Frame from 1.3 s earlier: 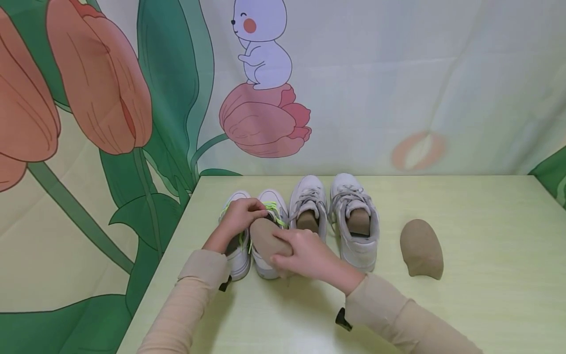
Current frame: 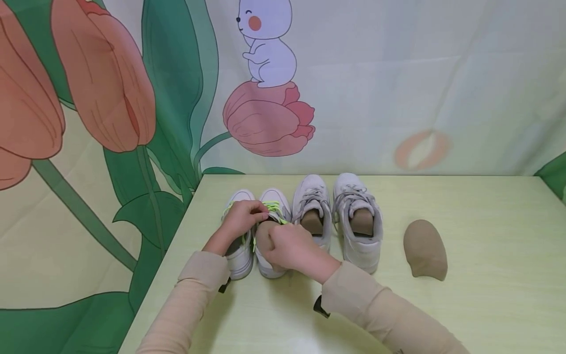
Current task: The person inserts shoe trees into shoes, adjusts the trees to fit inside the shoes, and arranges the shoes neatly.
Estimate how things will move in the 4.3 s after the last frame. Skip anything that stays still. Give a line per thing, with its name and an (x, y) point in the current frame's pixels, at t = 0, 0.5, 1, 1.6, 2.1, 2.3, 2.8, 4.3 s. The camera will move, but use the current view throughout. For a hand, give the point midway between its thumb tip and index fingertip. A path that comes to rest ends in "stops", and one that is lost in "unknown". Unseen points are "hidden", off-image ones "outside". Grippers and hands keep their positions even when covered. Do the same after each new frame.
brown shoe tree: (267, 240) (268, 243) (269, 251) (268, 251) (268, 251) (267, 251) (266, 252) (276, 261)
right hand: (268, 243) (265, 249) (267, 257) (265, 262) (265, 261) (263, 262) (262, 263) (272, 262)

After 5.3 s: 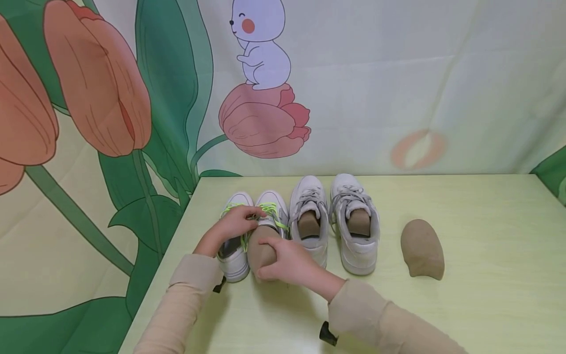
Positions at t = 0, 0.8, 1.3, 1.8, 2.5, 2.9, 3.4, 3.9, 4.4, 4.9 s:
brown shoe tree: (263, 251) (262, 253) (265, 258) (268, 262) (264, 252) (265, 249) stops
right hand: (255, 248) (255, 250) (257, 256) (262, 261) (258, 250) (259, 244) (259, 241) stops

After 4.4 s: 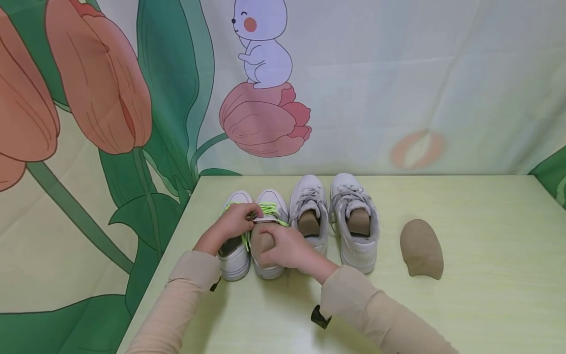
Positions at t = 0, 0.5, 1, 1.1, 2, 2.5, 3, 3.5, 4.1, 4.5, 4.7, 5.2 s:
brown shoe tree: (263, 243) (263, 245) (262, 247) (262, 247) (260, 243) (259, 239) (260, 237) (258, 235) stops
left hand: (254, 216) (256, 214) (269, 213) (269, 213) (266, 210) (264, 212) (259, 213) stops
right hand: (255, 238) (255, 240) (255, 240) (256, 240) (253, 234) (253, 227) stops

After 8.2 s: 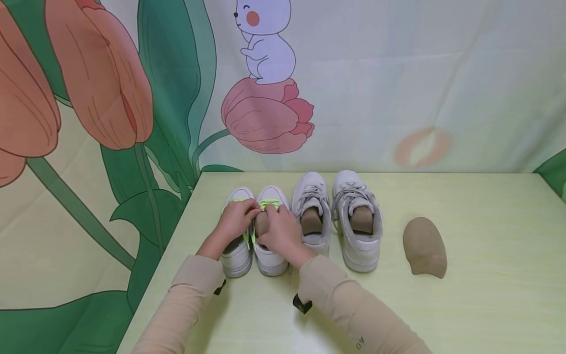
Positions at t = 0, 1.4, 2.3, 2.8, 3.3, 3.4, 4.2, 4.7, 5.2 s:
left hand: (256, 207) (256, 207) (270, 205) (268, 204) (256, 208) stops
right hand: (258, 220) (259, 218) (281, 203) (271, 213) (262, 218) (260, 218) (256, 216) (257, 216) (259, 220)

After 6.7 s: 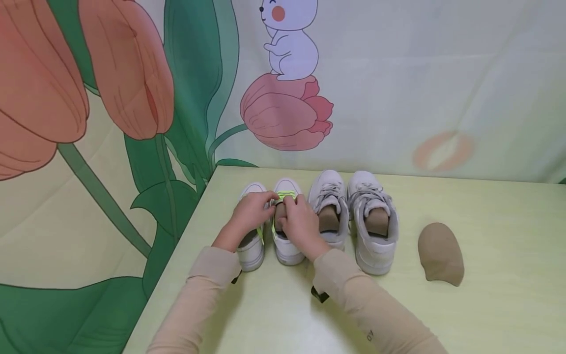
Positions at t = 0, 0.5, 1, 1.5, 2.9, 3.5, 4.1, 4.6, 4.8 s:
left hand: (272, 199) (271, 200) (270, 202) (271, 202) (271, 207) (269, 208) stops

